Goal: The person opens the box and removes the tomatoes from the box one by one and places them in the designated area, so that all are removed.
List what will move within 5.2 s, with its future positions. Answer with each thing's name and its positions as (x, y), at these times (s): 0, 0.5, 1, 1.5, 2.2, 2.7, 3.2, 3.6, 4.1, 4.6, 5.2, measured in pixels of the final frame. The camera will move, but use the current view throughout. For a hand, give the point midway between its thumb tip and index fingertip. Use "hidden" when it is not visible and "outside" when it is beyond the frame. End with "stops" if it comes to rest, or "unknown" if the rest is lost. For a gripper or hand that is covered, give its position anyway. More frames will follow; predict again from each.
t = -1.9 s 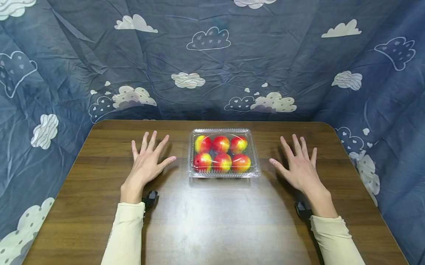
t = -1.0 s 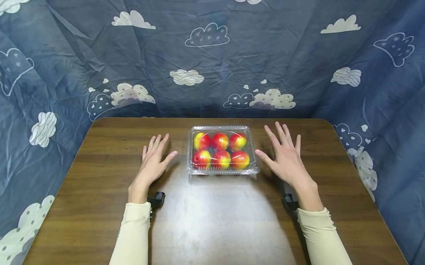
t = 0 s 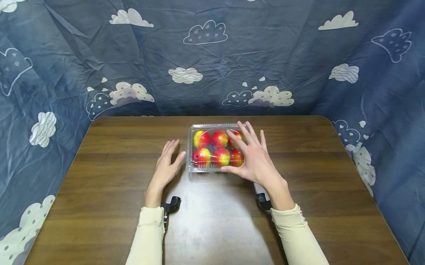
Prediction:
left hand: (189, 147) (194, 155) (193, 159) (193, 166) stops

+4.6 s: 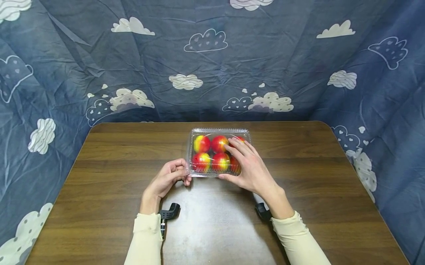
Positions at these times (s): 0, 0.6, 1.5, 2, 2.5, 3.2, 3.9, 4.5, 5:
right hand: (229, 162) (234, 156) (245, 138) (251, 128) (255, 124) (255, 127) (253, 130) (248, 133) (246, 134)

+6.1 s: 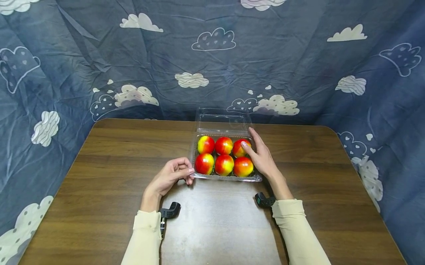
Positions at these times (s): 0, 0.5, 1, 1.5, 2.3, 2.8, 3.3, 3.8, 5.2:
red and yellow tomato: (243, 166) (243, 166) (243, 166) (243, 166) (243, 166) (243, 166) (243, 166) (244, 164) (258, 158)
left hand: (199, 171) (198, 155) (200, 152) stops
right hand: (252, 136) (252, 136) (253, 136) (255, 139) (253, 155) (249, 163) (247, 164) (250, 161) (266, 153)

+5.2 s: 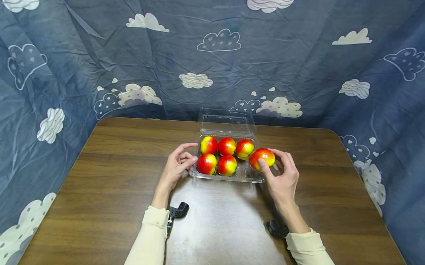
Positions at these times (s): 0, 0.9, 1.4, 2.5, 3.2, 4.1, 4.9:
red and yellow tomato: (262, 159) (266, 157) (269, 157) (277, 147) (272, 151) stops
right hand: (269, 155) (272, 153) (275, 154) (279, 144) (276, 148) (270, 143) (253, 145)

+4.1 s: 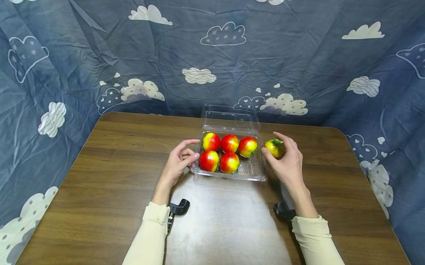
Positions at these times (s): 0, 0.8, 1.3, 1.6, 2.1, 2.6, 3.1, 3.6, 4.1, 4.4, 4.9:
red and yellow tomato: (248, 146) (248, 146) (248, 146) (247, 148) (249, 147) (252, 143) (257, 140) (263, 138) (269, 138) (274, 137) (288, 136)
right hand: (274, 141) (256, 143) (250, 146) (250, 147) (253, 145) (257, 140) (262, 138) (266, 134) (273, 135) (277, 133) (290, 132)

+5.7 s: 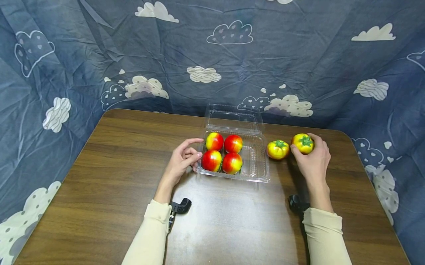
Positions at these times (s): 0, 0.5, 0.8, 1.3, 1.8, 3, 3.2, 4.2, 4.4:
right hand: (306, 140) (304, 145) (304, 144) (306, 141) (309, 135) (261, 143) (255, 146) (239, 162) (239, 163)

